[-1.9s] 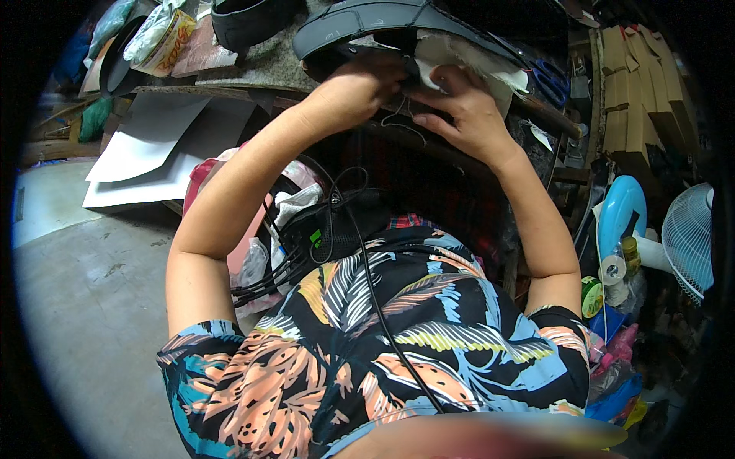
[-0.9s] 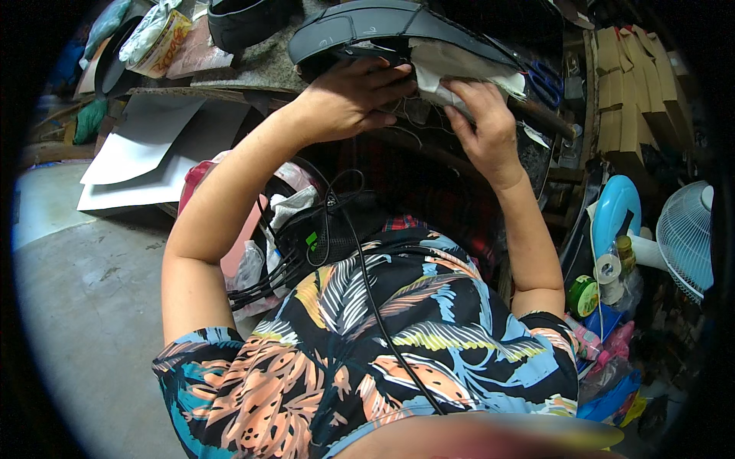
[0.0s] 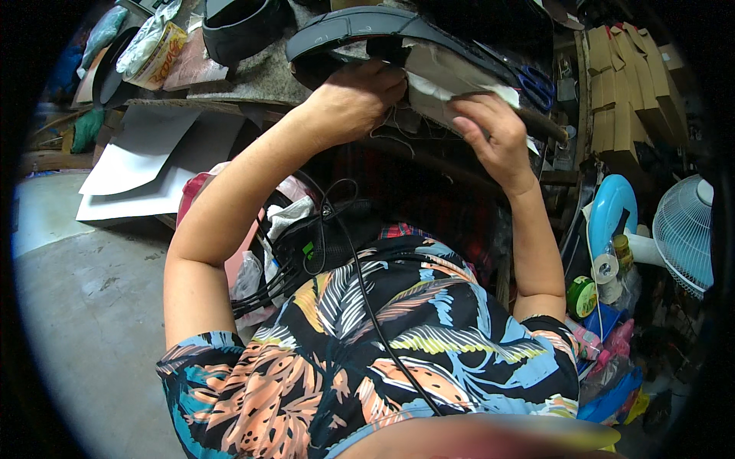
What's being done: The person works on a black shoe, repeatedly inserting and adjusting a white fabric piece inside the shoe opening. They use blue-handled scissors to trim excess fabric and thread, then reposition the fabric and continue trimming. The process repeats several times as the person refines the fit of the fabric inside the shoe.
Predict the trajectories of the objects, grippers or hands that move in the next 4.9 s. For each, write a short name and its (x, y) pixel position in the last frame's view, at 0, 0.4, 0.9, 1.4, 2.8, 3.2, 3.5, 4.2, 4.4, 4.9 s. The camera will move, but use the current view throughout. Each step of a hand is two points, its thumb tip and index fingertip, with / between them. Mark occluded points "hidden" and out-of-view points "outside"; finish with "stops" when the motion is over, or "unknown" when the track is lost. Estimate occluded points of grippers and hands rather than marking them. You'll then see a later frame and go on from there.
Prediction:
black shoe upper with white fabric lining: (413, 57) (413, 50) (399, 70) (371, 82) (375, 83) (371, 81) (370, 78) (372, 77) (371, 77) (364, 77)
left hand: (373, 109)/(404, 82) (363, 93)/(399, 81) (334, 88)/(358, 85) (325, 78)/(296, 80) (385, 103)/(385, 64) (389, 103)/(407, 82) (389, 106)/(407, 83) (389, 105)/(402, 78) (396, 116)/(408, 87) (399, 116)/(406, 89)
right hand: (454, 121)/(458, 108) (446, 66)/(472, 8) (427, 31)/outside (405, 65)/(422, 15) (412, 49)/outside (410, 54)/(420, 17) (420, 47)/(419, 20) (422, 51)/(426, 29) (421, 48)/(428, 26) (400, 59)/(391, 28)

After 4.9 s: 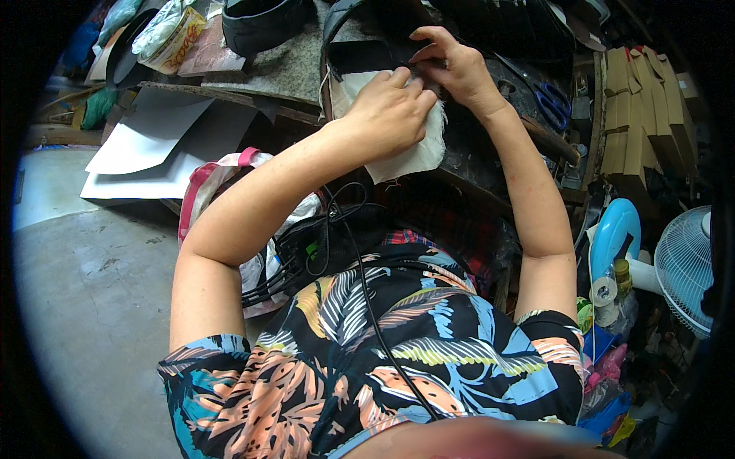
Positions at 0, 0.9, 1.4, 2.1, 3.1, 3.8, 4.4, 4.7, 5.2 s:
black shoe upper with white fabric lining: (381, 80) (385, 84) (387, 82) (390, 86) (371, 92) (371, 92) (379, 88) (387, 87) (389, 85)
left hand: (414, 123)/(423, 96) (413, 122)/(419, 88) (414, 117)/(417, 87) (355, 56)/(332, 8) outside outside (401, 61)/(410, 35) (417, 51)/(418, 41) (406, 43)/(410, 37)
right hand: (420, 66)/(414, 34) (443, 73)/(441, 49) (441, 80)/(439, 63) (446, 87)/(442, 64) outside outside (467, 26)/(460, 3) (441, 75)/(441, 50) (438, 79)/(426, 60)

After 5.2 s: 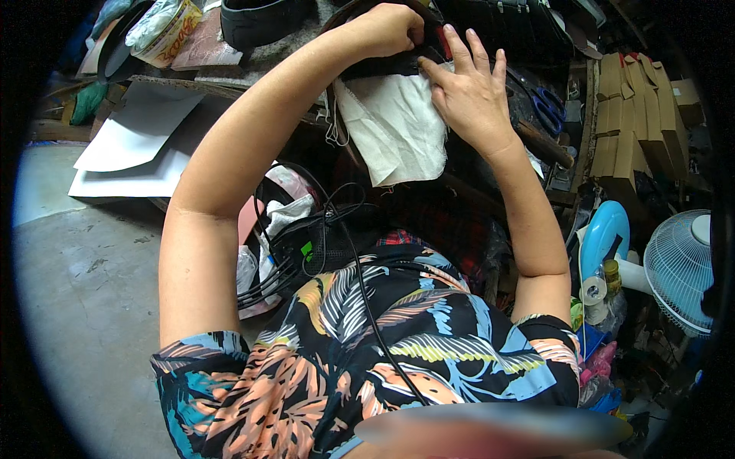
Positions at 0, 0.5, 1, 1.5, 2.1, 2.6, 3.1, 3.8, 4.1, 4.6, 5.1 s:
black shoe upper with white fabric lining: (387, 86) (389, 86) (389, 87) (391, 85) (385, 88) (385, 88) (392, 84) (393, 90) (408, 85) (407, 75) (323, 42)
black shoe upper: (264, 20) (264, 20) (264, 20) (264, 20) (264, 20) (264, 20) (264, 20) (264, 20) (264, 20) (264, 20) outside
left hand: (406, 44)/(410, 39) (405, 41)/(412, 41) (403, 58)/(414, 50) (399, 64)/(412, 53) outside outside (337, 21)/outside (330, 51)/(327, 34) (329, 46)/(341, 36) (292, 24)/outside outside
right hand: (437, 82)/(426, 62) (439, 83)/(421, 64) (448, 92)/(450, 73) (464, 83)/(474, 71) outside outside (424, 91)/(442, 73) (471, 95)/(480, 79) (481, 99)/(499, 49) (463, 104)/(492, 39) (392, 46)/outside

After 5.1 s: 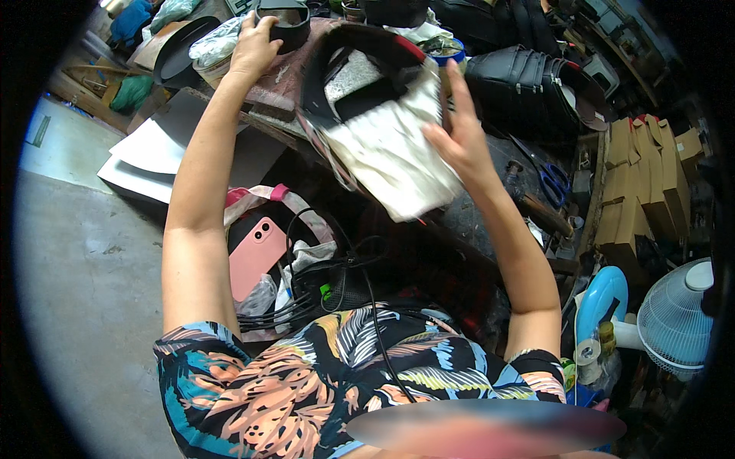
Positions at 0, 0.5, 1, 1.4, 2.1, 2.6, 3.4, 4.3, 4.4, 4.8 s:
black shoe upper with white fabric lining: (377, 117) (320, 165) stops
glue jar with blue rim: (443, 55) (436, 68) (436, 66) (430, 64) (426, 75) hidden hidden hidden hidden hidden
black shoe upper: (283, 23) (276, 50) stops
black shoe upper with cream lining: (393, 11) (393, 11) (408, 30) (343, 25) (325, 110) stops
black shoe upper with white fabric lining: (408, 33) (408, 33) (408, 33) (408, 33) (383, 46) (433, 97) (428, 165) (433, 161) stops
left hand: (276, 39)/(271, 19) (372, 49)/(376, 26) (401, 38)/(397, 22) outside (242, 14)/outside (309, 25)/(354, 30) (449, 120)/(472, 101) (406, 171)/(414, 168) (422, 143)/(437, 128) (443, 168)/(458, 162)
right hand: (425, 124)/(452, 63) (451, 79)/(439, 42) (446, 68)/(445, 41) (437, 54)/(435, 37) (475, 60)/(480, 31) (586, 125)/(547, 80) (469, 161)/(486, 115) (476, 146)/(495, 108) (476, 145)/(496, 107) (473, 139)/(492, 105)

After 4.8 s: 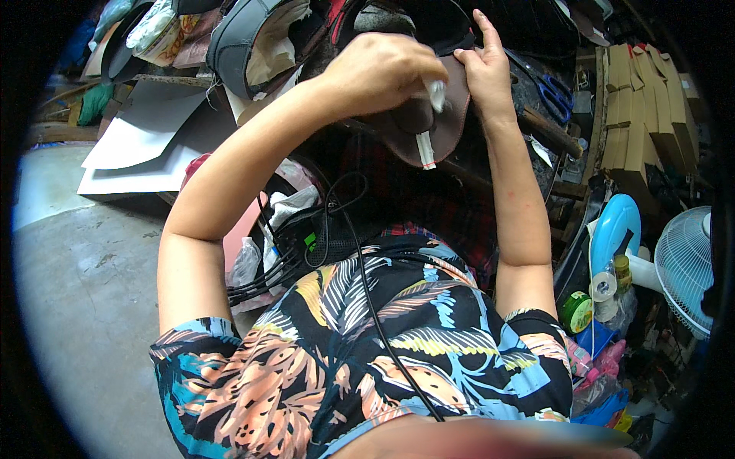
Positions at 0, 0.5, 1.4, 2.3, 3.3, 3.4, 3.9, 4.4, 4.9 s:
black shoe upper with white fabric lining: (416, 78) (406, 69) (433, 68) (438, 74) (435, 76) (437, 75) (435, 67) (440, 68) (443, 72)
left hand: (421, 84)/(439, 75) (462, 147)/(485, 140) (425, 72)/(420, 34) (431, 93)/(449, 68) (436, 108)/(450, 88) (433, 117)/(439, 100) (404, 46)/(426, 42) (421, 48)/(440, 45) (431, 91)/(432, 46)
right hand: (455, 51)/(472, 13) (440, 44)/outside (450, 59)/(461, 49) (458, 51)/(457, 42) (459, 33)/(466, 28) (460, 34)/(465, 29) (451, 26)/(474, 6) (460, 138)/(457, 125) (478, 96)/(487, 74)

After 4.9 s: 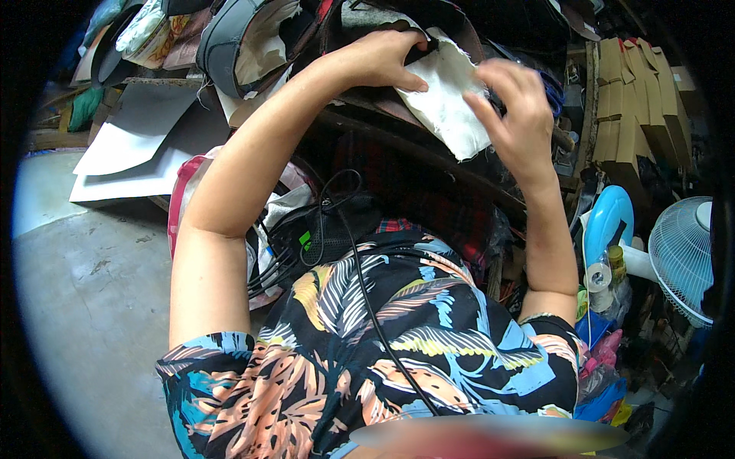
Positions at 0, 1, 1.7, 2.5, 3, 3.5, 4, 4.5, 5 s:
black shoe upper with white fabric lining: (434, 69) (432, 64) (434, 63) (433, 61) (430, 70) (420, 64) (427, 64) stops
left hand: (422, 87)/(423, 43) (414, 84)/(438, 74) (405, 73)/(408, 63) (403, 79)/(394, 73) (409, 100)/(412, 53) (370, 78)/(387, 51) (408, 84)/(395, 52) (403, 82)/(392, 71) (400, 83)/(380, 68)
right hand: (470, 92)/(479, 69) (453, 38)/(464, 33) (458, 17)/(467, 14) (467, 12)/(476, 11) (429, 76)/(424, 45) (423, 82)/(422, 58) (446, 70)/(433, 68) (434, 80)/(427, 74) (438, 80)/(432, 76)

